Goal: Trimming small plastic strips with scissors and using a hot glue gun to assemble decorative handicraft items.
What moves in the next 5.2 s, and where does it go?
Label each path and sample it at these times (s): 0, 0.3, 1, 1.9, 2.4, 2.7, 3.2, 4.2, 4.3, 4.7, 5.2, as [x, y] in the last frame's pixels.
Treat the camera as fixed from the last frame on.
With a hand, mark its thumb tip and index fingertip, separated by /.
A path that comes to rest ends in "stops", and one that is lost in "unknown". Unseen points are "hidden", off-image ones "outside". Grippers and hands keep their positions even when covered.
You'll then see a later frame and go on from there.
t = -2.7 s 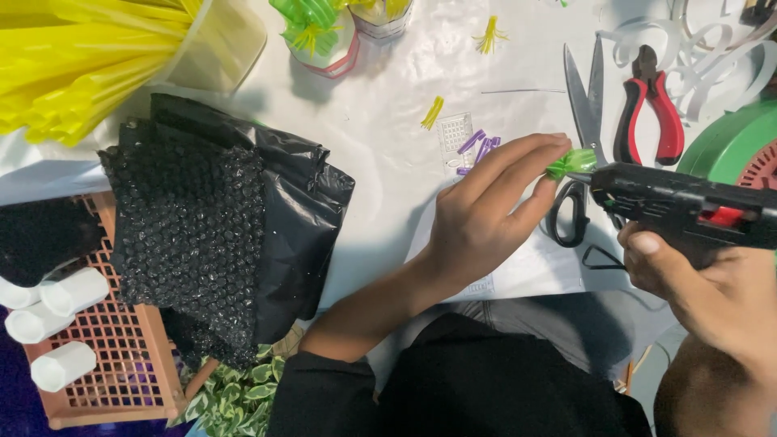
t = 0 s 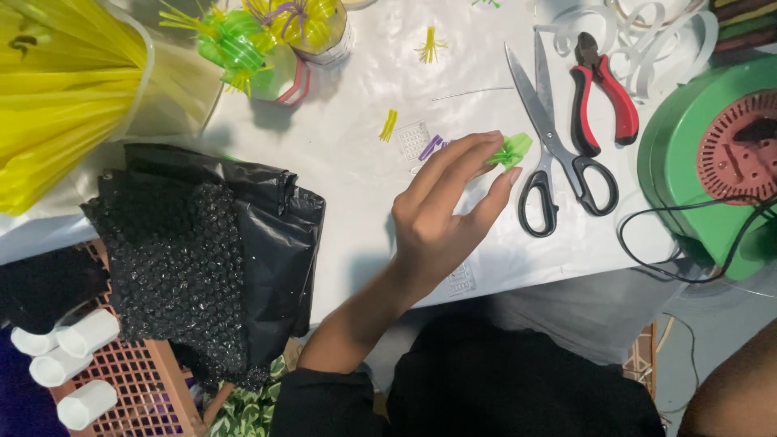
small green plastic strip ornament: [511, 151] [509, 151] [539, 173] [538, 189] [539, 187] [538, 185] [540, 186] stops
left hand: [513, 165]/[496, 144] [519, 169]/[494, 143] [501, 188]/[515, 163] [512, 202]/[517, 182] [512, 204]/[517, 181] [510, 203]/[517, 181] [514, 206]/[519, 184] [520, 200]/[524, 183] [520, 201]/[525, 186] [504, 208]/[523, 191] [517, 203]/[512, 182]

